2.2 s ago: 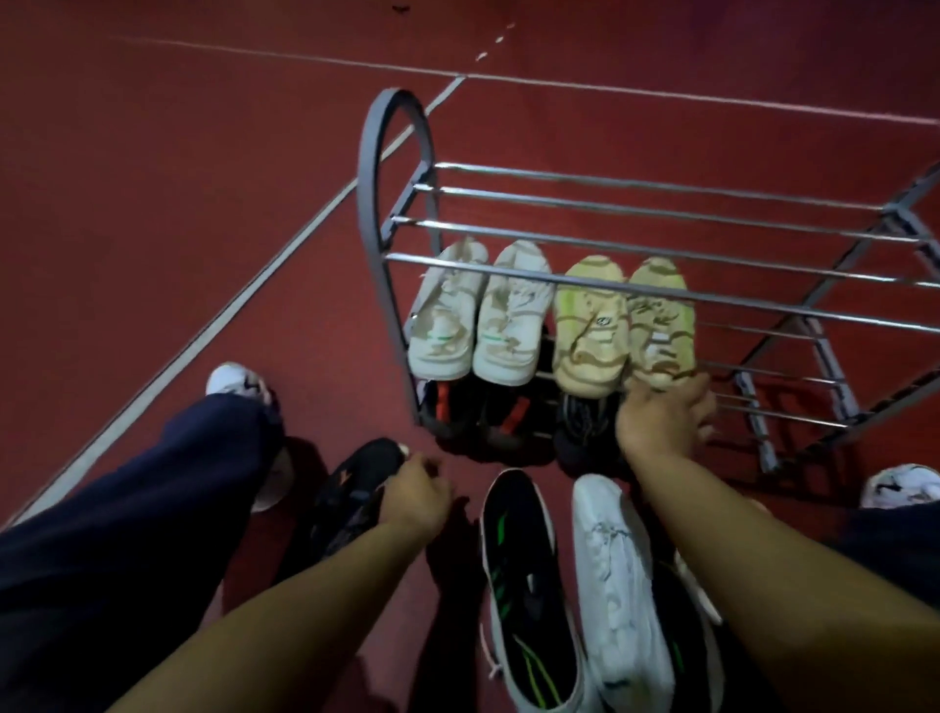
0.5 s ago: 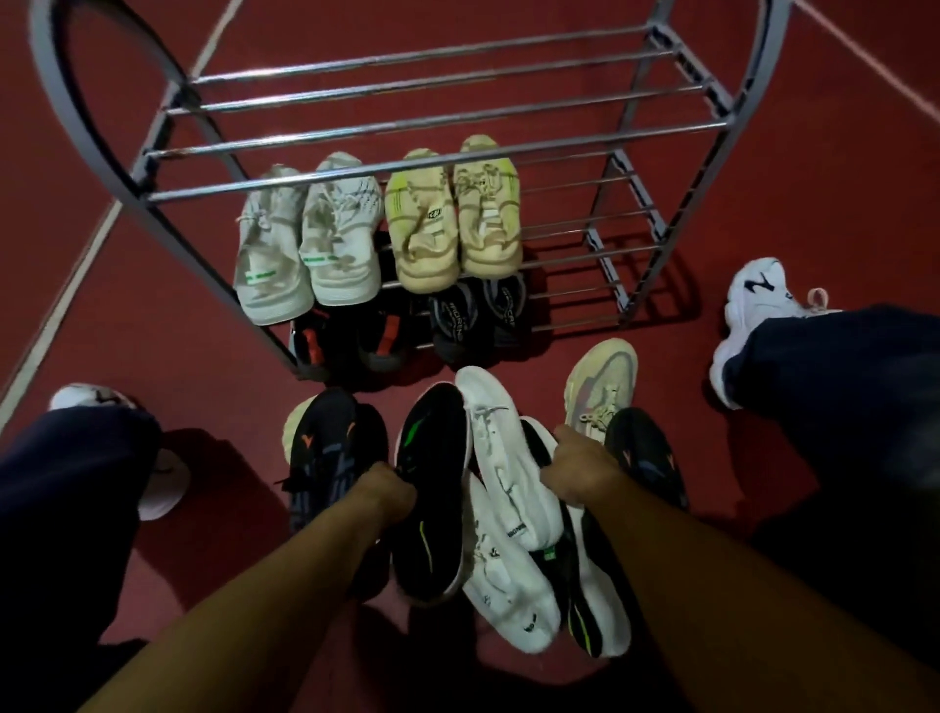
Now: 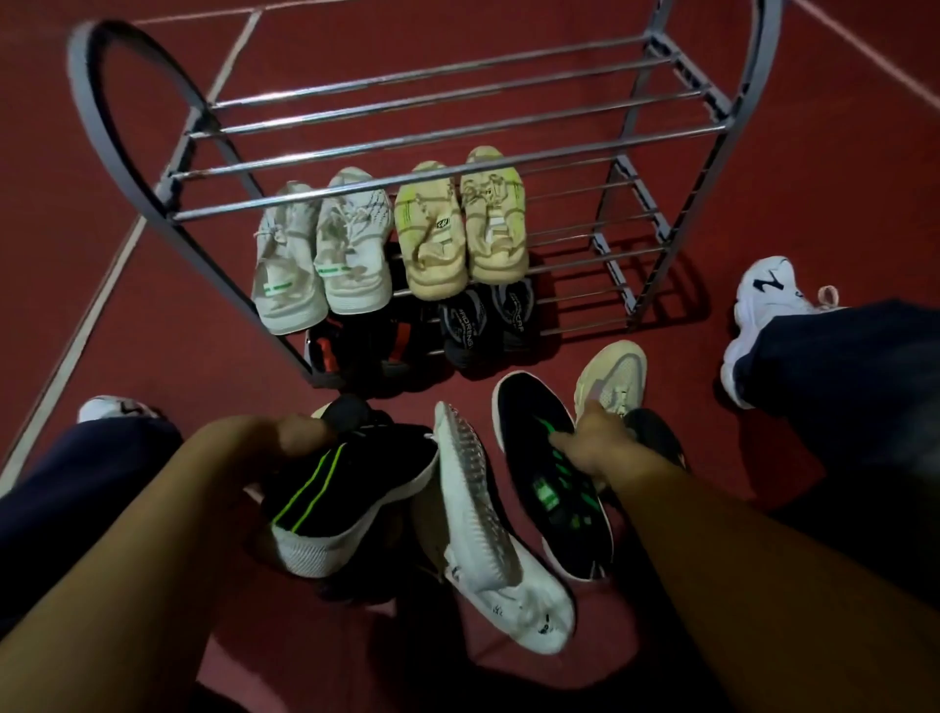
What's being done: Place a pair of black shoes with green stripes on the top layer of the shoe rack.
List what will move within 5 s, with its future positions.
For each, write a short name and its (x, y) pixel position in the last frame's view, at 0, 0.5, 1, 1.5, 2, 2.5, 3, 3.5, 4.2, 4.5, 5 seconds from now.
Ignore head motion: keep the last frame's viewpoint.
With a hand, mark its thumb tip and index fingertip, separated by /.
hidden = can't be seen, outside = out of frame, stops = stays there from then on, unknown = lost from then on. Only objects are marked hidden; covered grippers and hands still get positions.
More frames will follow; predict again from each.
black shoe with green stripes: (447, 483) (451, 468) (443, 456) (464, 440) (504, 436) (527, 424) (501, 442) (425, 299) (232, 143) (217, 138) (209, 136)
black shoe with green stripes: (552, 473) (552, 464) (555, 454) (610, 400) (603, 394) (609, 372) (599, 371) (554, 143) (342, 100) (303, 97) (300, 105)
right hand: (558, 436)/(586, 412) (579, 510)/(591, 508) (562, 466)/(579, 471) (658, 426)/(697, 435) (626, 431)/(613, 438) (633, 425)/(626, 428) (656, 416)/(643, 415) (652, 211)/(631, 212) (381, 122)/(390, 153) (337, 135)/(356, 136) (334, 130)/(345, 125)

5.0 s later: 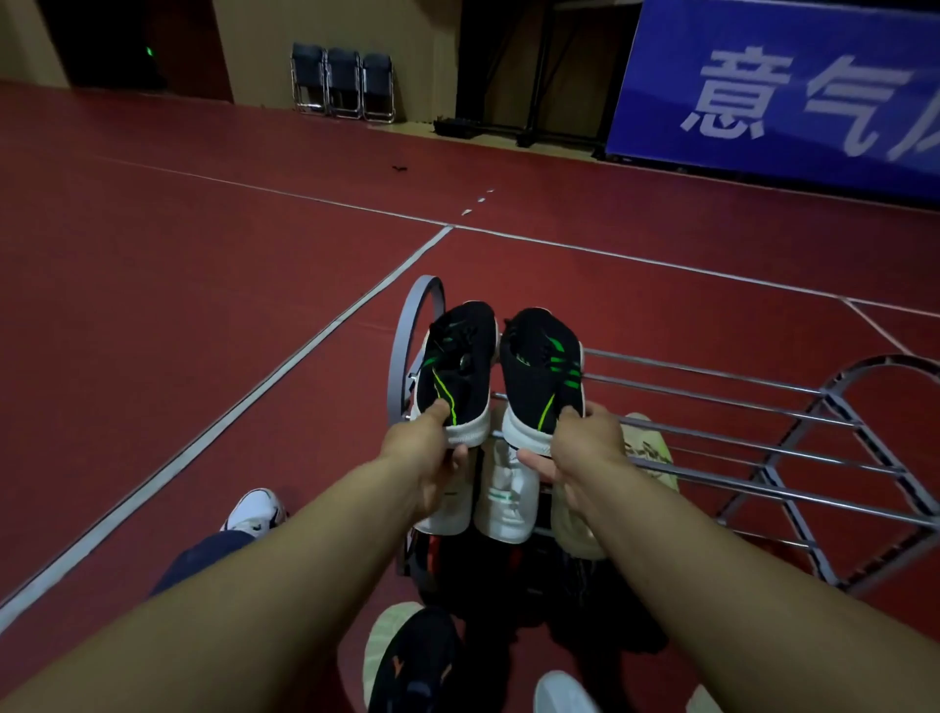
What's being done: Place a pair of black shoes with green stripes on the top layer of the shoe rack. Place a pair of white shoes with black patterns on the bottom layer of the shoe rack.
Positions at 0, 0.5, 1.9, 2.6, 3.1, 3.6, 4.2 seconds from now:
white shoe with black patterns: (564, 694) (564, 694) outside outside outside outside (760, 625)
white shoe with black patterns: hidden hidden outside outside outside outside (708, 625)
left hand: (446, 400)/(451, 416) (412, 406)/(472, 450) outside outside outside outside (693, 680)/(693, 624)
right hand: (566, 410)/(567, 400) (563, 405)/(557, 406) outside outside outside outside (782, 665)/(774, 667)

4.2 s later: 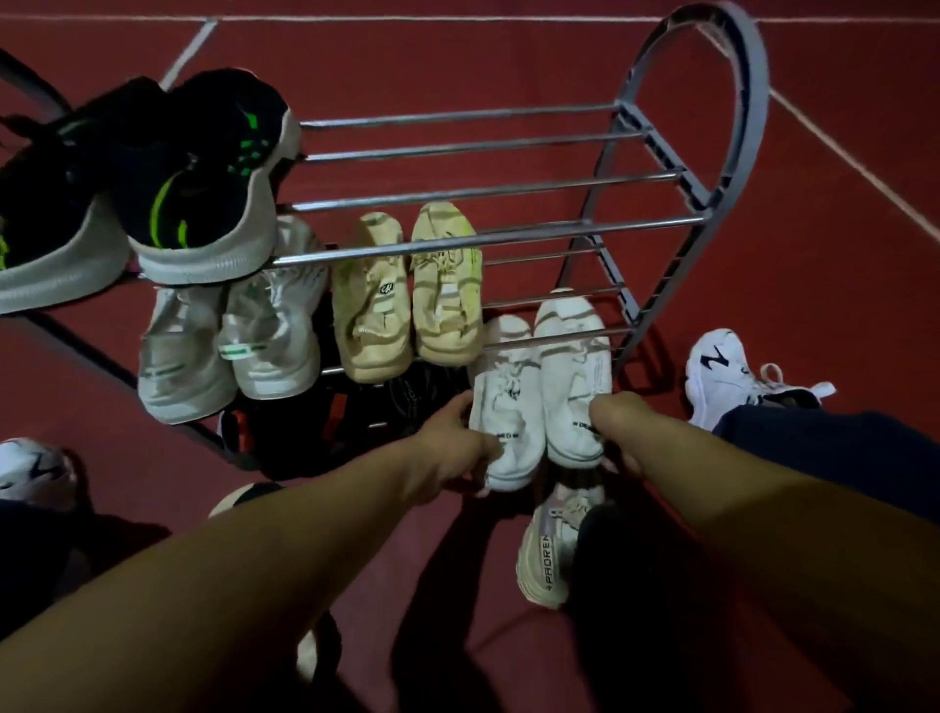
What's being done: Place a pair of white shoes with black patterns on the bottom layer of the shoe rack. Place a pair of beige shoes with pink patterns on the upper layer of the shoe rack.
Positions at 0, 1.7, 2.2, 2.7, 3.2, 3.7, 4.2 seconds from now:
white shoe with black patterns: (573, 378) (572, 348) stops
white shoe with black patterns: (508, 400) (515, 331) (514, 333) (513, 335) (511, 356) stops
beige shoe with pink patterns: (555, 541) (555, 541) (555, 541) (555, 541) (555, 541) (552, 510) (452, 550)
black shoe with orange patterns: (251, 613) (251, 613) (251, 613) (251, 613) (251, 613) (255, 587) (321, 573)
left hand: (496, 453)/(498, 403) (449, 411)/(439, 385) unknown
right hand: (583, 407)/(580, 411) (502, 397)/(504, 367) unknown

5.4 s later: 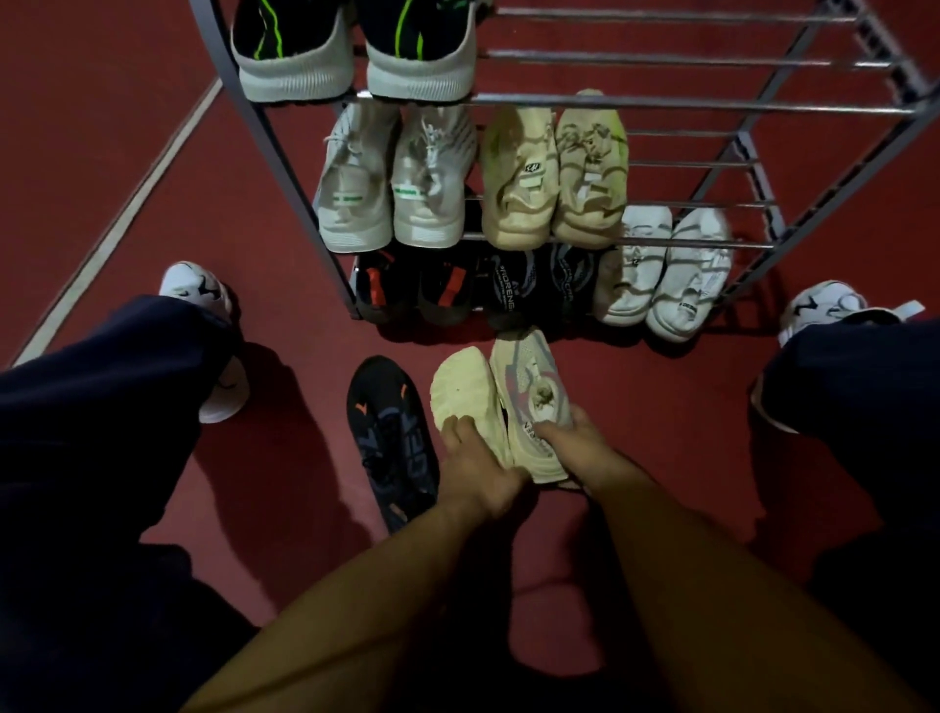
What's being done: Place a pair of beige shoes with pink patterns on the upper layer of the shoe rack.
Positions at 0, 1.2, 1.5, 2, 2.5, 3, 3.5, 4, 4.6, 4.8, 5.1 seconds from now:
beige shoe with pink patterns: (532, 404) (553, 413) (582, 430) (576, 446) (587, 480) (725, 277) (760, 262) (782, 253) (827, 280) (827, 296) (823, 228)
beige shoe with pink patterns: (467, 404) (509, 428) (515, 436) (508, 437) (492, 492) (565, 321) (644, 295) (679, 294) (680, 273) (693, 232) (696, 206)
left hand: (528, 469)/(476, 424) (538, 433)/(549, 447) (506, 483)/(488, 478) (493, 483)/(477, 477) (491, 523)/(483, 520) (551, 388)/(554, 367) (626, 304)/(637, 292) (648, 323)/(670, 306) (665, 304)/(674, 312) (678, 275)/(664, 274) (660, 227)/(668, 211)
right hand: (531, 429)/(543, 409) (554, 418)/(532, 441) (608, 451)/(597, 438) (580, 483)/(572, 459) (601, 525)/(588, 512) (764, 364)/(709, 326) unknown

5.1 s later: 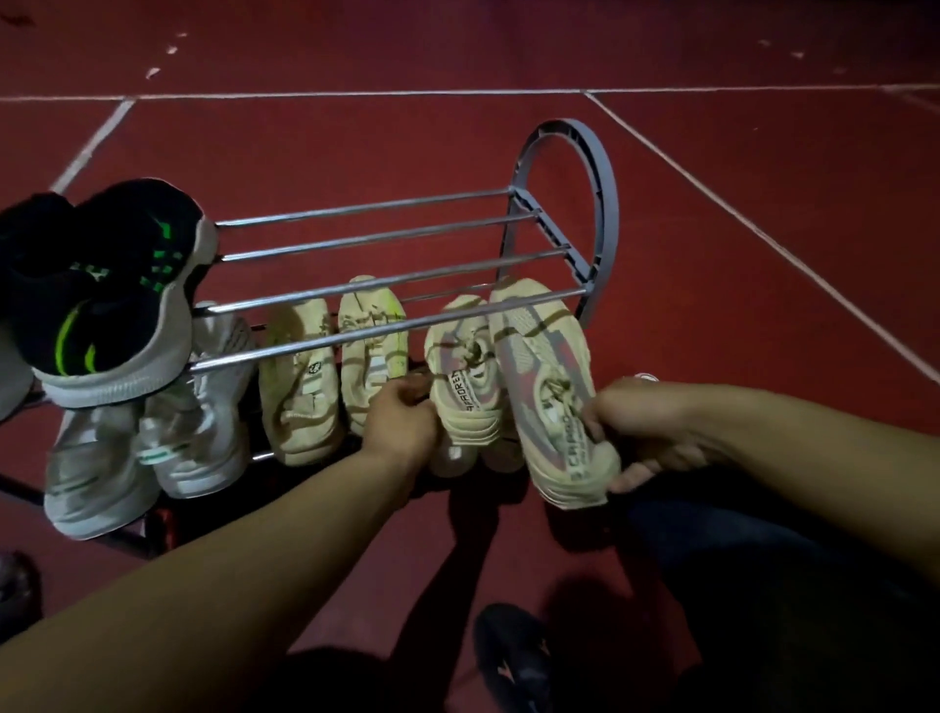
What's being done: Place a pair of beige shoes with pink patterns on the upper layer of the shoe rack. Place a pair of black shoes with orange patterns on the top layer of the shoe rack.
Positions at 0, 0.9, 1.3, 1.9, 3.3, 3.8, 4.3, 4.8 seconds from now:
beige shoe with pink patterns: (551, 391) (506, 366) (520, 347) (519, 351) (509, 378) stops
beige shoe with pink patterns: (466, 370) (444, 354) (449, 347) (438, 382) stops
black shoe with orange patterns: hidden hidden hidden hidden outside (303, 695) (332, 686) (307, 705)
black shoe with orange patterns: (514, 659) (514, 659) (514, 659) (514, 659) (501, 710) (411, 661) (405, 664) (385, 700)
left hand: (438, 401)/(442, 384) (447, 409)/(458, 422) (457, 395)/(468, 412) (443, 448)/(447, 450) (227, 707)/outside (279, 695)/(269, 678) outside outside
right hand: (605, 447)/(576, 453) (462, 432)/(511, 358) (491, 412)/(495, 376) (515, 383)/(554, 399) (450, 635)/(463, 615) (459, 629)/(475, 651) outside outside

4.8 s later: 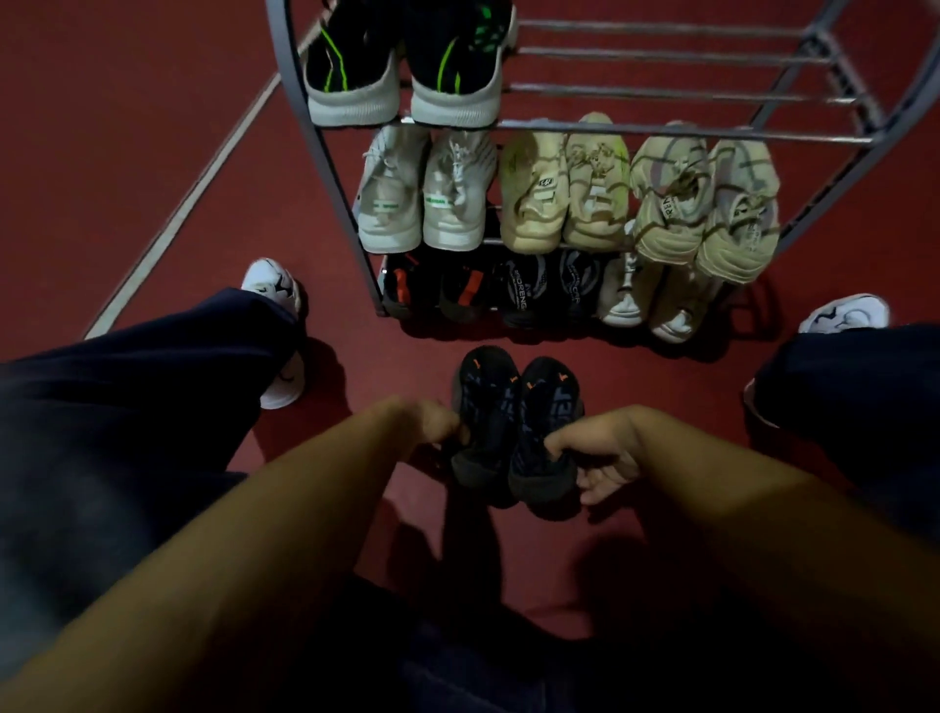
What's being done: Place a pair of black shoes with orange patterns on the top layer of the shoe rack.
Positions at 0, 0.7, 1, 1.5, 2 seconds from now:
black shoe with orange patterns: (485, 418) outside outside (578, 9) (575, 33)
black shoe with orange patterns: (545, 431) outside outside (671, 39) (667, 35)
left hand: (464, 444)/(467, 449) (556, 42)/(567, 49) outside (625, 49)/outside (624, 11)/(594, 5)
right hand: (550, 467)/(556, 474) (752, 60)/(715, 83) (732, 27)/(702, 52) (703, 68)/(690, 86) outside/(728, 28)

